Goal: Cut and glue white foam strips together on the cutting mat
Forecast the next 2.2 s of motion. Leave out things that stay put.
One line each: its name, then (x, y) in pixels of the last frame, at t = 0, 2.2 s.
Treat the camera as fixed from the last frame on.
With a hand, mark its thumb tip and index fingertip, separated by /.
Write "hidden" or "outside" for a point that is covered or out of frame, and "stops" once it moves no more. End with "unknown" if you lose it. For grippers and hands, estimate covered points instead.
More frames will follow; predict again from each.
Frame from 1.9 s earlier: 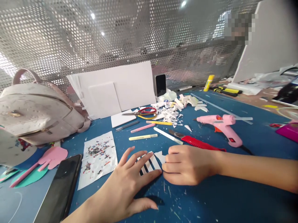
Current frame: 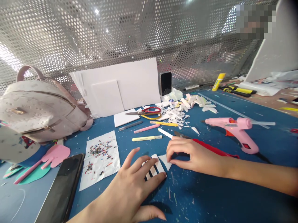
left hand: outside/(167, 175) (177, 201)/(178, 184)
right hand: (170, 162)/(171, 164) (176, 161)/(178, 164)

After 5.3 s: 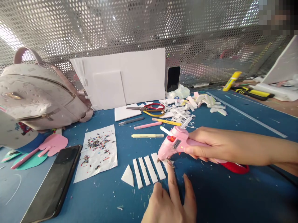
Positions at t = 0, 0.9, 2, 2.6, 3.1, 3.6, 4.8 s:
left hand: (170, 193)/(184, 177) outside/(184, 176) outside/(185, 176) (205, 221)/(185, 176) (172, 194)/(185, 176) (176, 196)/(185, 176) (173, 193)/(184, 176)
right hand: (184, 159)/(197, 160) (182, 156)/(189, 163) (181, 157)/(200, 161) (183, 162)/(172, 160) (182, 151)/(172, 154) (185, 153)/(185, 156) (185, 157)/(187, 163)

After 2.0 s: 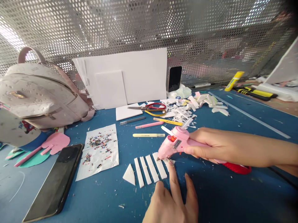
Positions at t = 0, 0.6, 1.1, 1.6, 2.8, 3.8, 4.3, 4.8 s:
pink hot glue gun: (180, 142) (181, 144) (182, 143) (182, 141) (183, 144) (181, 142) (189, 126) hidden
left hand: outside/(186, 175) (207, 221)/(186, 176) (173, 194)/(186, 176) (177, 196)/(186, 176) (174, 192)/(185, 176) (173, 193)/(185, 176) outside/(185, 174) outside/(185, 176)
right hand: (182, 157)/(202, 161) (185, 161)/(173, 160) (184, 150)/(173, 153) (187, 153)/(187, 156) (187, 156)/(189, 163) (187, 155)/(172, 155) (190, 142)/(194, 146) unknown

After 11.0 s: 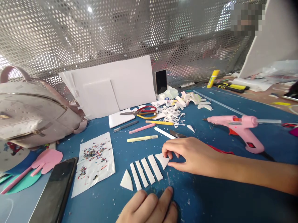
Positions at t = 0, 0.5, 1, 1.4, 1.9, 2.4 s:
left hand: (171, 206)/(173, 199) (180, 214)/(177, 191) outside/(186, 198) (191, 218)/(179, 184) (189, 211)/(176, 177) (198, 208)/(181, 169)
right hand: (172, 162)/(168, 159) (172, 156)/(170, 159) (170, 165)/(171, 174) (169, 160)/(167, 163) (170, 156)/(168, 159) (171, 157)/(169, 159)

